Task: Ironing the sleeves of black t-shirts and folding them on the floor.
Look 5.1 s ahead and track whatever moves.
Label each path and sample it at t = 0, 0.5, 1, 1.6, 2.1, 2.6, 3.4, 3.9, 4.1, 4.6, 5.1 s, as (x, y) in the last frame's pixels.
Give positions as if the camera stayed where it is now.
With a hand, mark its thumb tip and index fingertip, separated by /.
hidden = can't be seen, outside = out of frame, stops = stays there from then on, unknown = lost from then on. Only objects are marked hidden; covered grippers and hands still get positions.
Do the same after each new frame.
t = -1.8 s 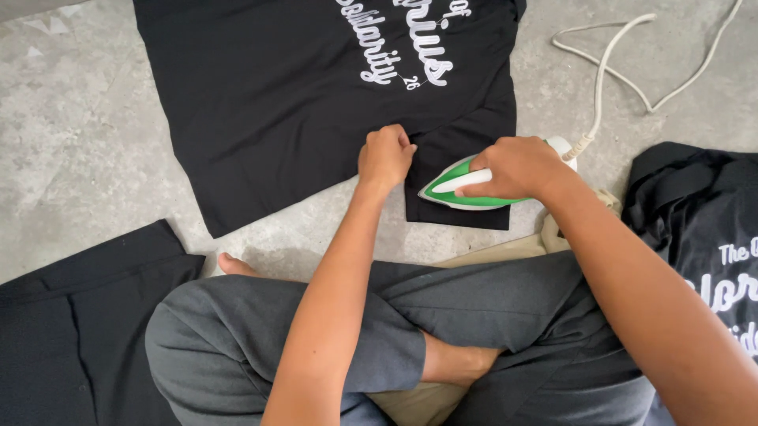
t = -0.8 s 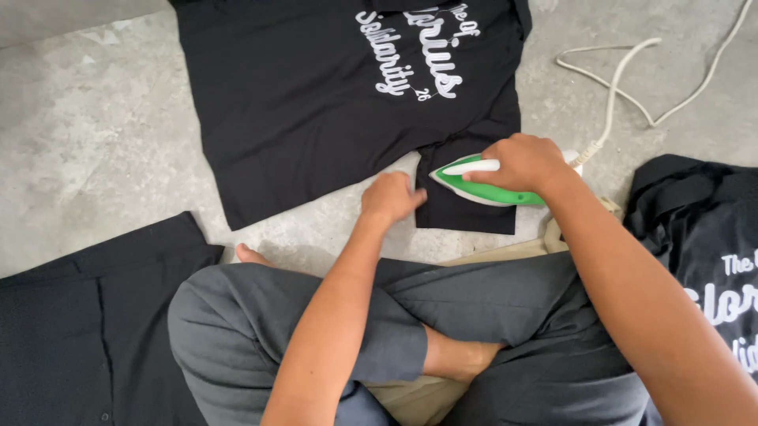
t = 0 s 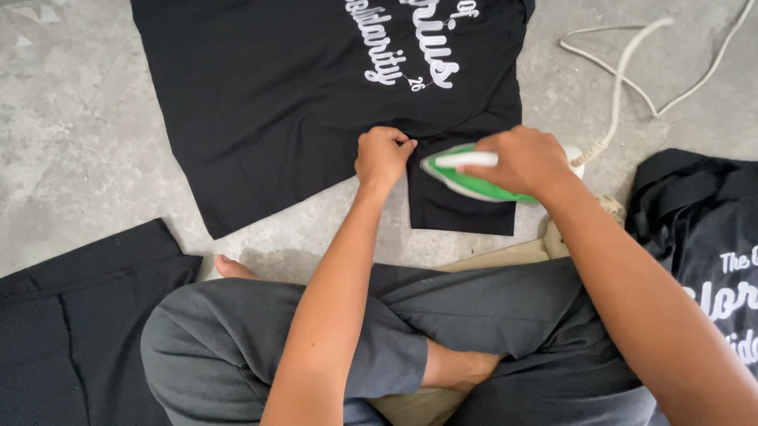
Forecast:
green and white iron: (495, 170) (483, 176) (488, 186) (521, 167) (521, 147) (510, 155) (493, 179) (492, 189) (489, 203) (510, 212) (518, 214)
right hand: (464, 171)/(478, 160) (450, 179)/(464, 164) (456, 191)/(466, 181) (491, 173)/(501, 161) (492, 168)/(496, 148) (479, 177)/(485, 163) (460, 194)/(478, 180) (462, 196)/(480, 184) (458, 209)/(476, 199) (477, 222)/(496, 209) (481, 232)/(502, 220)

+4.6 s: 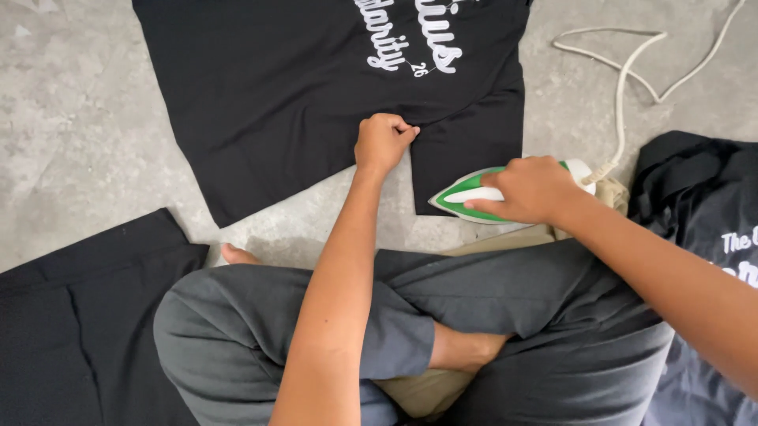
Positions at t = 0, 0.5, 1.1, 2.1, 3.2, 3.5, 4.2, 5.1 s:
green and white iron: (507, 194) (514, 196) (474, 172) (493, 168) (491, 156) (487, 170) (488, 180) (511, 132)
right hand: (475, 205)/(493, 193) (479, 215)/(499, 203) (437, 184)/(448, 170) (462, 180)/(469, 165) (453, 157)/(466, 144) (452, 184)/(462, 170) (454, 200)/(462, 186) (480, 147)/(478, 131)

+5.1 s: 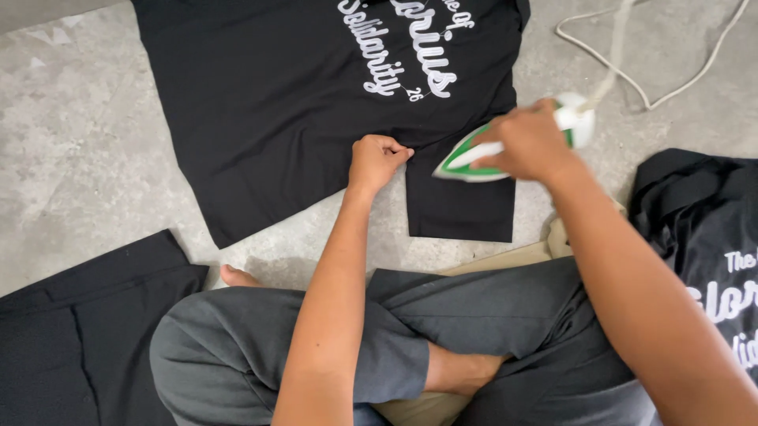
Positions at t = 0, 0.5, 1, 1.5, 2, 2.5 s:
green and white iron: (509, 147) (480, 183) (480, 210) (484, 211) (515, 194) (621, 90)
left hand: (404, 154)/(404, 153) (406, 155)/(406, 154) (406, 151)/(406, 150) (407, 155)/(406, 153) (414, 156)/(409, 156) (561, 224)/(570, 171)
right hand: (479, 162)/(476, 146) (445, 202)/(451, 189) (447, 223)/(447, 210) (451, 229)/(451, 219) (497, 192)/(500, 172) (695, 66)/(665, 82)

